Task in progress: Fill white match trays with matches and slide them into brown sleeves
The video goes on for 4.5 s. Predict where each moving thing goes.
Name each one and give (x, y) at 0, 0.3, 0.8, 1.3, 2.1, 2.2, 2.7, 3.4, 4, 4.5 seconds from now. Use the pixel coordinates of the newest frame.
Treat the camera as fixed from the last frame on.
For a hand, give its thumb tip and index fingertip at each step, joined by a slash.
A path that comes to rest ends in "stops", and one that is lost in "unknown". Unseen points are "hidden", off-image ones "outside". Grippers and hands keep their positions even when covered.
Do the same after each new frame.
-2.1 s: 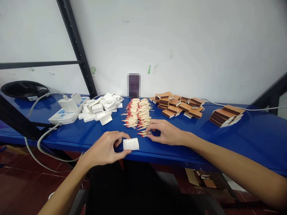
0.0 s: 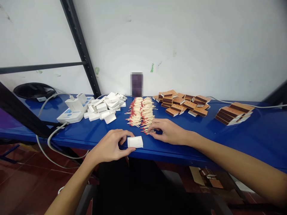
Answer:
small bunch of red-tipped matches: (147, 131) (147, 135) (148, 136) (148, 136) (148, 136) (148, 136) (148, 136) (147, 133) (145, 129) (135, 137)
right hand: (150, 133)/(148, 134) (150, 135)/(148, 136) (152, 130)/(149, 132) (150, 131)/(145, 133) (154, 128)/(146, 129) (154, 128)/(146, 130) (152, 126)/(146, 130) (147, 136)/(147, 134) (144, 130)/(146, 132) (136, 138)/(136, 138)

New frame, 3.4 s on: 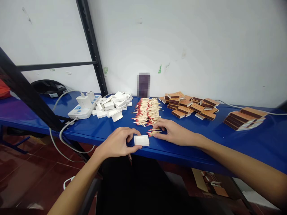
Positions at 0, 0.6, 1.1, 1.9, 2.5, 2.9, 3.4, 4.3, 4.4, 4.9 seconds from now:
small bunch of red-tipped matches: (153, 132) (151, 128) (142, 135) (141, 139) (141, 140) (139, 140) (140, 138) (140, 137) (140, 139) (140, 141)
right hand: (153, 135)/(153, 134) (150, 129)/(152, 131) (142, 136)/(141, 137) (154, 132)/(154, 134) (153, 130)/(152, 131) (144, 140)/(146, 142) (148, 135)/(146, 136) (160, 124)/(162, 125) (157, 126)/(159, 126) (143, 124)/(145, 127)

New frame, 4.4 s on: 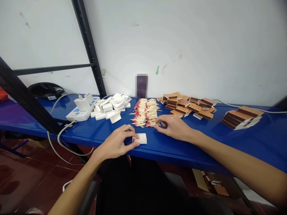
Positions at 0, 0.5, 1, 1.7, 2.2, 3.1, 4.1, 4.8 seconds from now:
left hand: (139, 143)/(140, 141) (139, 145)/(134, 138) (138, 147)/(129, 140) (145, 208)/(150, 213) unknown
right hand: (155, 127)/(158, 126) (141, 125)/(144, 128) (143, 131)/(144, 132) (143, 130)/(140, 130) (142, 130)/(140, 131) (145, 129)/(139, 128) (148, 126)/(143, 127) (148, 126)/(143, 127)

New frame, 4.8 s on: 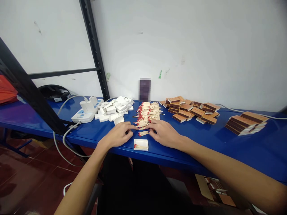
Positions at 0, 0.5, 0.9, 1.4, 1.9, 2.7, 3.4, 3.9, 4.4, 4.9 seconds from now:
left hand: (131, 131)/(139, 130) (133, 131)/(136, 131) (131, 131)/(134, 133) (129, 131)/(133, 136) (130, 133)/(135, 132) (135, 131)/(134, 133) (147, 131)/(145, 135) (141, 148)/(140, 137) (142, 154)/(141, 141) (141, 151)/(140, 141)
right hand: (151, 129)/(146, 130) (151, 130)/(145, 131) (151, 130)/(144, 130) (149, 132)/(142, 131) (147, 132)/(141, 130) (159, 129)/(156, 129) (155, 129)/(155, 129) stops

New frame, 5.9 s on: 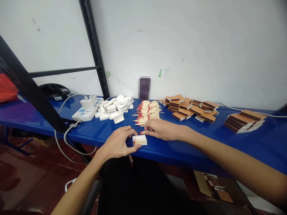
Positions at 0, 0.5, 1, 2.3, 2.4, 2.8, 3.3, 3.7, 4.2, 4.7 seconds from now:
small bunch of red-tipped matches: (143, 133) (142, 132) (139, 137) (138, 139) (138, 139) (138, 140) (138, 140) (138, 140) (138, 142) (138, 143)
right hand: (145, 133)/(147, 133) (148, 134)/(151, 135) (144, 136)/(148, 139) (146, 139)/(148, 140) (144, 138)/(145, 138) (136, 140)/(134, 141) (144, 137)/(142, 138) (149, 135)/(151, 137) (150, 137)/(154, 139) (140, 133)/(146, 134)

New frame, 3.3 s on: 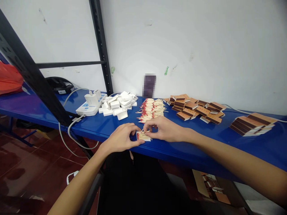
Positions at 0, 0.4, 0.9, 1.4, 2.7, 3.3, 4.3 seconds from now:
right hand: (148, 134)/(146, 135) (153, 133)/(155, 135) (154, 135)/(158, 137) (144, 130)/(150, 131) (145, 136)/(146, 139) (142, 139)/(141, 139) (159, 120)/(161, 124)

